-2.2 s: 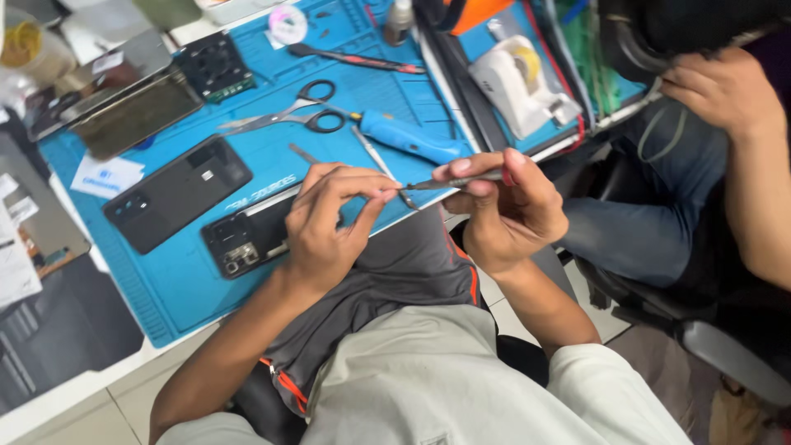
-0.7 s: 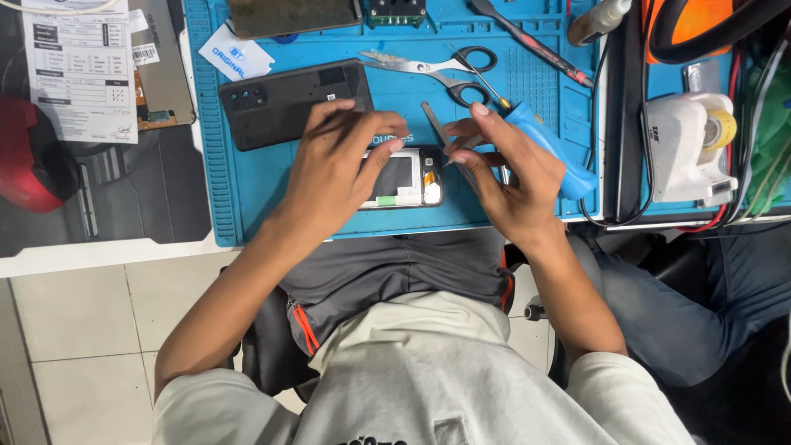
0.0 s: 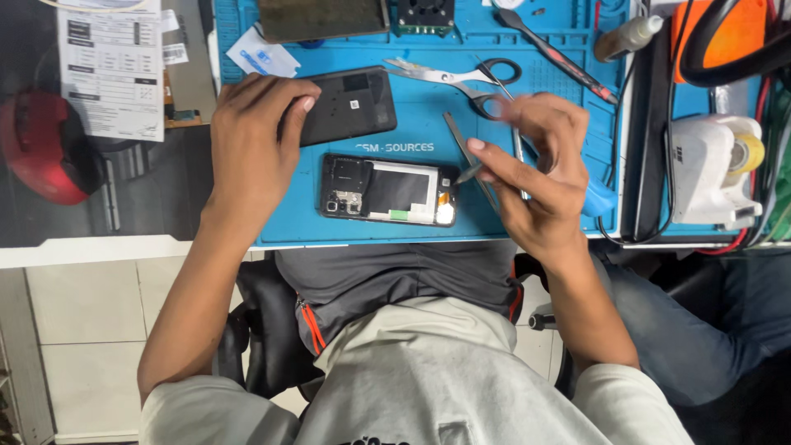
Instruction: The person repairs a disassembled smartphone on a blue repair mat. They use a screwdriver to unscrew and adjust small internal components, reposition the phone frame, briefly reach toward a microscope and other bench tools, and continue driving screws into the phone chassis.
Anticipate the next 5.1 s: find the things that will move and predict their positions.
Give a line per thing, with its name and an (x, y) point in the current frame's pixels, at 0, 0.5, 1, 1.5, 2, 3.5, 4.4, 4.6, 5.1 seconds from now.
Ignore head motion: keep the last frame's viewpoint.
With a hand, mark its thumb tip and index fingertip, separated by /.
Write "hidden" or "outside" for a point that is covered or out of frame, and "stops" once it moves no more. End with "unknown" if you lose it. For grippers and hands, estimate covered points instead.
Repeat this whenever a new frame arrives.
precision screwdriver with red cap: (473, 169) (465, 180) (516, 176) (539, 186) (533, 181) (522, 182) (474, 186) stops
left hand: (311, 99)/(310, 96) (328, 102)/(326, 97) (422, 179)/(422, 171) (451, 190)/(446, 177) (454, 193)/(453, 183) (452, 204)/(455, 188) (298, 102)/(307, 98) (320, 110)/(319, 98) (335, 106)/(325, 110)
right hand: (476, 169)/(477, 150) (457, 199)/(466, 169) (542, 166)/(564, 147) (566, 183)/(606, 164) (565, 169)/(588, 147) (551, 162)/(571, 141) (473, 184)/(476, 164) (474, 195)/(474, 181) (469, 198)/(476, 178)

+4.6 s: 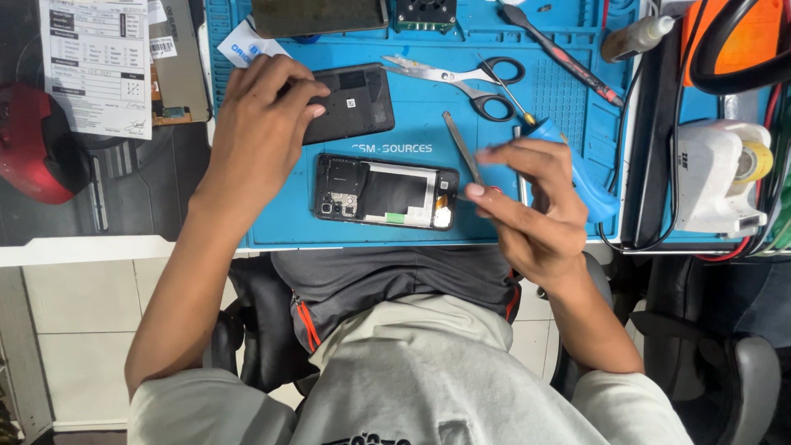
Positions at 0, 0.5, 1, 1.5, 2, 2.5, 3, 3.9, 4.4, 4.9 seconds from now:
precision screwdriver with red cap: (475, 195) (475, 193) (484, 186) (480, 187) (517, 192) (512, 191) (477, 188) (468, 182) (463, 182) (459, 177)
left hand: (319, 108)/(317, 96) (334, 104)/(324, 108) (401, 169)/(393, 161) (441, 191)/(439, 165) (439, 189)/(434, 170) (440, 192)/(432, 176) (383, 137)/(372, 101) (336, 94)/(337, 78) (336, 95)/(334, 92) (340, 94)/(329, 78)
right hand: (474, 200)/(474, 187) (469, 203)/(477, 184) (470, 200)/(481, 179) (491, 179)/(495, 160) (545, 181)/(576, 169) (533, 183)/(569, 164) (491, 178)/(489, 163) (462, 179)/(476, 155) (454, 204)/(464, 167) (459, 185)/(463, 159)

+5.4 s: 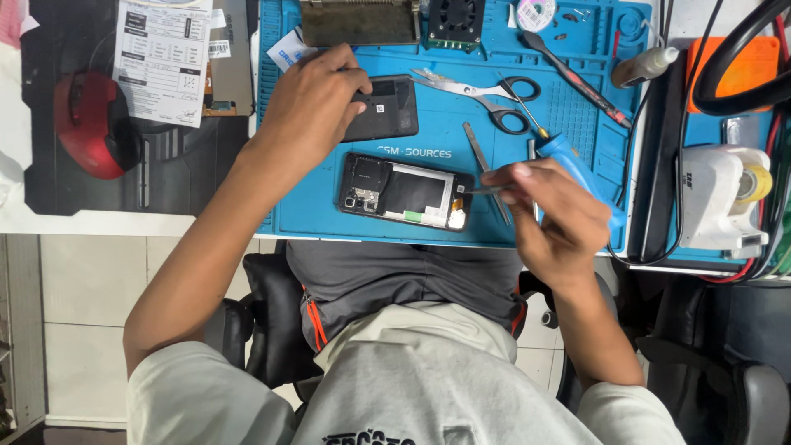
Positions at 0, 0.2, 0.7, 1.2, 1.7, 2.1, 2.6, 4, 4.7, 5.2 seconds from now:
precision screwdriver with red cap: (493, 189) (513, 186) (528, 189) (555, 203) (510, 197) (485, 200) (485, 204) (522, 192) (537, 204) (515, 201)
left hand: (360, 106)/(362, 92) (366, 102)/(363, 95) (438, 166)/(435, 152) (464, 191)/(463, 179) (454, 196)/(459, 184) (417, 232)/(426, 172) (416, 232)/(425, 164) (385, 115)/(383, 114) (464, 197)/(465, 187) (459, 209)/(462, 202)
right hand: (507, 188)/(511, 161) (525, 179)/(542, 157) (544, 182)/(582, 165) (581, 197)/(636, 188) (517, 194)/(537, 170) (494, 203)/(495, 174) (495, 207)/(491, 187) (548, 181)/(561, 168) (572, 192)/(590, 183) (531, 192)/(552, 170)

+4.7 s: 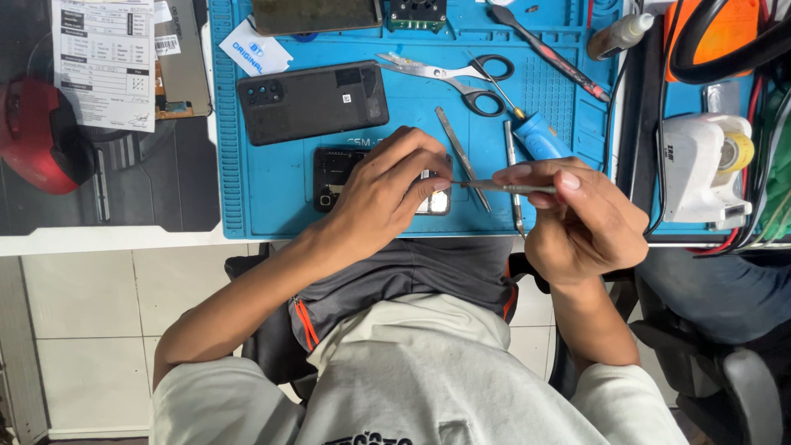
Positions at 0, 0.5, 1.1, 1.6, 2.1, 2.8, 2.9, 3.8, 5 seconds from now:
precision screwdriver with red cap: (514, 188) (491, 186) (447, 192) (453, 200) (451, 192) (512, 192) (513, 192) (514, 194) (449, 211)
left hand: (442, 185)/(441, 175) (437, 198)/(439, 190) (354, 124)/(353, 114) (333, 100)/(330, 84) (336, 94)/(343, 90) (434, 185)/(435, 178) (435, 188)/(436, 179) (439, 192)/(438, 182) (340, 105)/(334, 94)
right hand: (550, 172)/(566, 163) (508, 176)/(526, 151) (463, 189)/(450, 167) (448, 211)/(450, 187) (466, 190)/(462, 172) (535, 184)/(574, 171) (535, 182)/(574, 169) (536, 184)/(574, 171) (449, 221)/(451, 198)

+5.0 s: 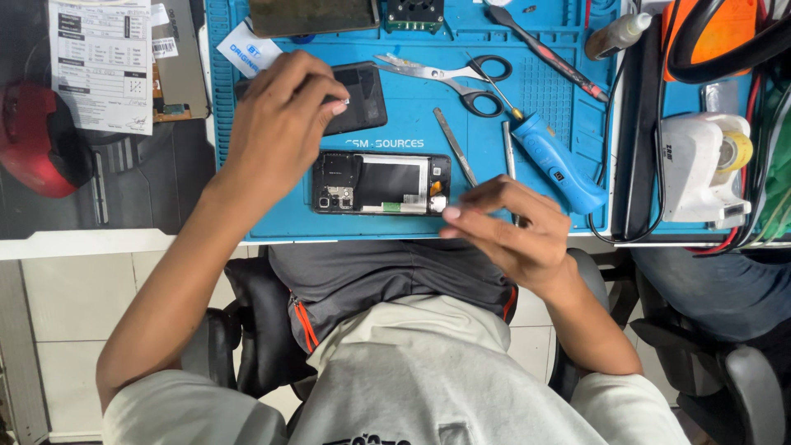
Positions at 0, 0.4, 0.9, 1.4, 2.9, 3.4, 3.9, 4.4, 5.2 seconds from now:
precision screwdriver with red cap: (450, 214) (462, 210) (464, 207) (512, 201) (528, 209) (473, 195) (456, 199) (452, 217) (468, 222)
left hand: (341, 109)/(335, 98) (346, 98)/(339, 86) (407, 163)/(409, 152) (448, 201)/(447, 194) (447, 198)/(448, 192) (429, 182)/(435, 175) (387, 143)/(389, 138) (352, 228)/(345, 124) (354, 230)/(324, 136)
right hand: (449, 224)/(452, 201) (459, 228)/(460, 206) (460, 226)/(465, 197) (534, 193)/(563, 183) (546, 200)/(597, 204) (468, 198)/(478, 183) (453, 200)/(458, 181) (446, 231)/(449, 215) (457, 233)/(471, 225)

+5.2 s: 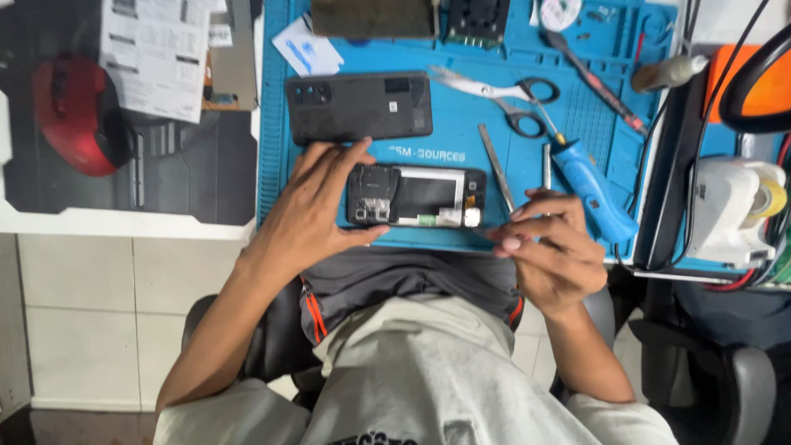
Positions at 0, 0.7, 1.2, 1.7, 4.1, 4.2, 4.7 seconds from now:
precision screwdriver with red cap: (498, 237) (637, 212) (629, 226) (630, 201) hidden hidden outside
left hand: (378, 230)/(363, 136) (459, 13)/outside unknown
right hand: (485, 246)/(502, 240) (675, 218)/(716, 202) (664, 226)/(707, 211) (665, 193)/(703, 178) outside unknown

